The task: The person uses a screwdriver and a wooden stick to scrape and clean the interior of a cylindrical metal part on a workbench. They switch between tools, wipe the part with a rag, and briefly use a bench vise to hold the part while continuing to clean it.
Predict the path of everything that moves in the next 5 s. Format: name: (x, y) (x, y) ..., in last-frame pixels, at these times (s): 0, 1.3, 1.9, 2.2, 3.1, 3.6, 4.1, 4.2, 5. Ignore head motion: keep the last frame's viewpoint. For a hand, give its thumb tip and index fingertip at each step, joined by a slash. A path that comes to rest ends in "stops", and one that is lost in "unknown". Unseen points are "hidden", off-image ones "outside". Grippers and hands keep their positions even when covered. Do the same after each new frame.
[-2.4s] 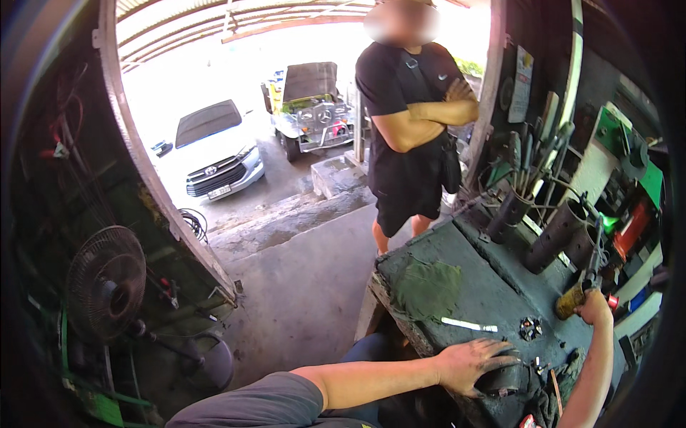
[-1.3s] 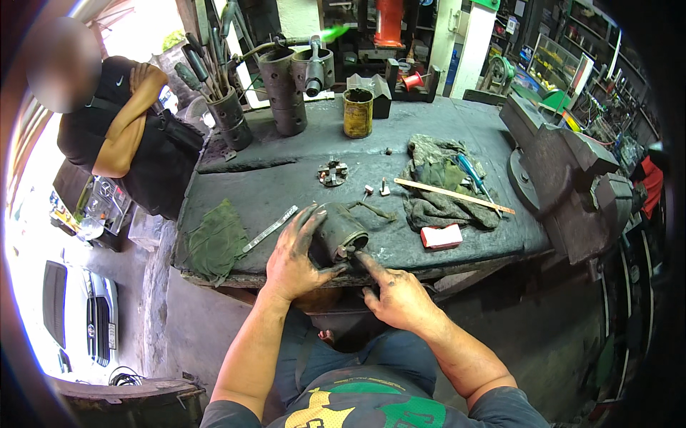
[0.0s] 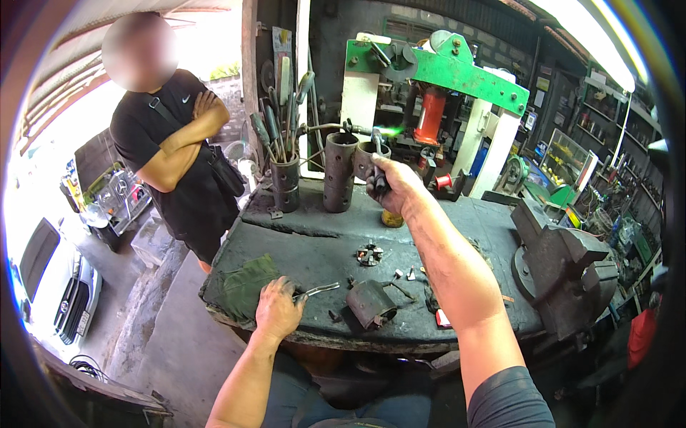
large copper-tipped soldering iron: (378, 160) (435, 340) stops
flat silver solder bar: (317, 290) (371, 282) stops
left hand: (304, 298)/(298, 290) (382, 301)/(367, 276) stops
right hand: (377, 150)/(370, 165) (465, 365)/(466, 340) (463, 370)/(466, 344) (462, 370)/(465, 345) (462, 371)/(465, 345) (462, 369)/(466, 343) stops

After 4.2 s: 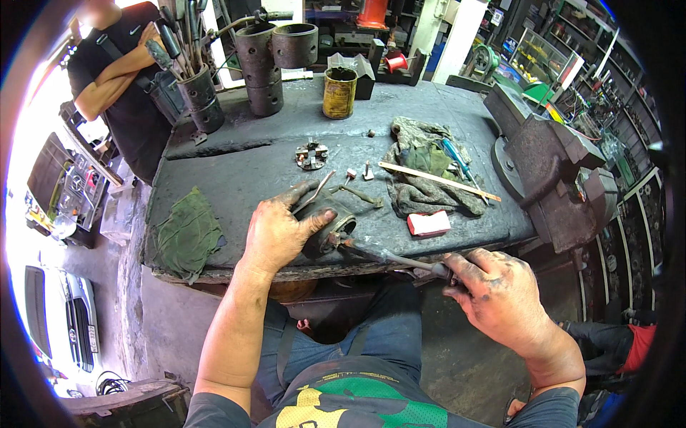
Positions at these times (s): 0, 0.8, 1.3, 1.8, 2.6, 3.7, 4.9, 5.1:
large copper-tipped soldering iron: (407, 262) (408, 260) (408, 261) (411, 261) (410, 260) (424, 277) (406, 259) (406, 257)
flat silver solder bar: (313, 193) (313, 193) (313, 192) (309, 194) (307, 195) (326, 275) (293, 226) (297, 221)
left hand: (334, 216)/(311, 187) (332, 216)/(310, 186) (331, 217)/(310, 188) (328, 220)/(306, 189) (329, 222)/(306, 188) (326, 289)/(316, 274) (304, 247)/(285, 222) (309, 239)/(291, 209)
right hand: (451, 293)/(451, 259) (454, 293)/(455, 258) (453, 293)/(451, 259) (458, 291)/(454, 258) (457, 293)/(456, 258) (471, 310)/(471, 270) (454, 288)/(451, 255) (455, 288)/(452, 254)

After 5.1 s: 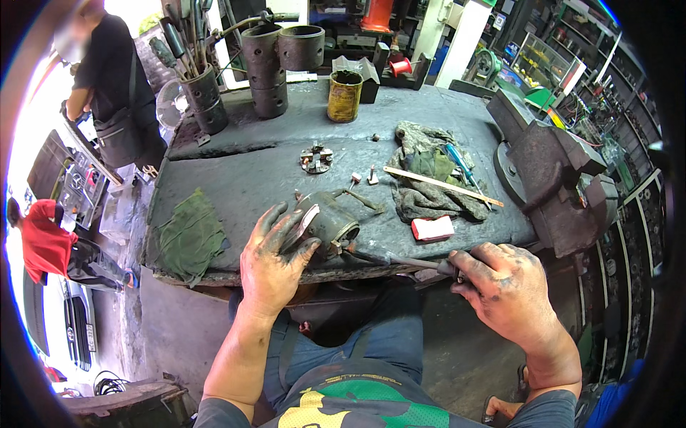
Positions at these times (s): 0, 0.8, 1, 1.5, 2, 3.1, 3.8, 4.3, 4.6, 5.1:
large copper-tipped soldering iron: (412, 262) (416, 259) (414, 262) (457, 255) (414, 103) (306, 39) stops
flat silver solder bar: (303, 225) (304, 224) (304, 224) (298, 222) (241, 201) (238, 205) (231, 211) stops
small carbon brush with lead: (373, 177) (373, 177) (373, 177) (373, 177) (373, 177) (373, 177) (373, 177) (369, 174) (418, 218) (360, 331)
left hand: (314, 243)/(296, 213) (314, 244)/(297, 215) (315, 244)/(297, 216) (310, 242)/(285, 211) (252, 220)/(231, 196) (233, 218)/(216, 198) (317, 178)/(316, 155) (367, 176)/(359, 165) (404, 223)/(400, 208) (358, 333)/(349, 319)
right hand: (459, 292)/(456, 259) (463, 292)/(462, 258) (460, 294)/(459, 259) (498, 291)/(505, 254) (435, 126)/(415, 139) (451, 159)/(448, 158) (433, 171)/(439, 158) (464, 234)/(492, 194) (432, 245)/(451, 189) (369, 329)/(349, 290)

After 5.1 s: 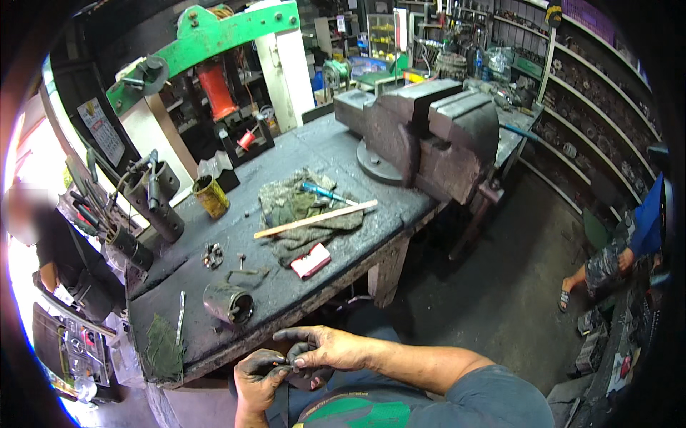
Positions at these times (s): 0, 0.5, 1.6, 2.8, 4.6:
small carbon brush with lead: (287, 367) (280, 375) (250, 384) (263, 381) hidden
ball-peen hammer: hidden hidden hidden (349, 324) (372, 201)
left hand: (290, 369)/(282, 361) (281, 380)/(278, 376) (253, 385)/(246, 378) (266, 381)/(265, 376) (342, 244)/(342, 246)
right hand: (295, 363)/(274, 340) (288, 373)/(275, 355) (315, 316)/(316, 315) (367, 322)/(358, 328) (387, 214)/(387, 196)

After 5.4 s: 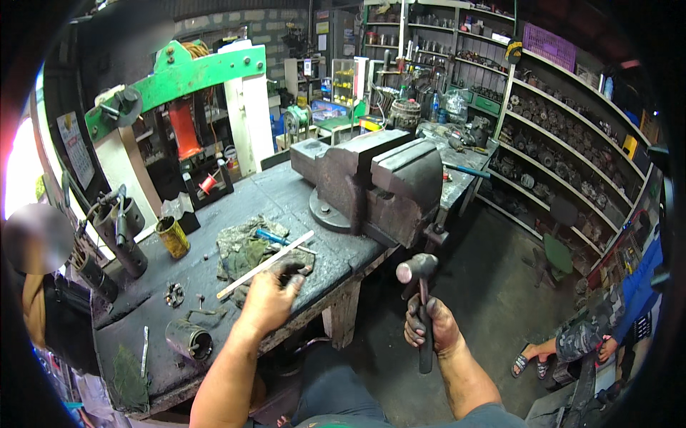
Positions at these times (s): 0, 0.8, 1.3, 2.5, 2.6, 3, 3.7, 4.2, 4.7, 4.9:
small carbon brush with lead: (297, 271) (381, 173) (379, 172) (381, 172) (381, 171) (382, 173) (280, 249) (204, 339) (112, 357) (113, 354)
ball-peen hammer: (421, 291) (427, 162) (403, 134) (405, 117) (398, 138) (401, 143) (363, 256) (322, 229) (314, 230) (316, 230)
left hand: (300, 279)/(297, 271) (379, 177)/(375, 168) (377, 176)/(374, 172) (377, 177)/(375, 169) (377, 176)/(375, 168) (377, 177)/(375, 168) (270, 251)/(282, 245) (201, 348)/(203, 337) (114, 355)/(112, 355) (116, 353)/(115, 353)
right hand: (436, 298)/(409, 306) (427, 171)/(437, 169) (406, 145)/(423, 148) (403, 133)/(422, 133) (403, 136)/(422, 139) (404, 149)/(423, 150) (368, 265)/(378, 258) (323, 239)/(324, 229) (320, 228)/(322, 216) (316, 230)/(319, 217)

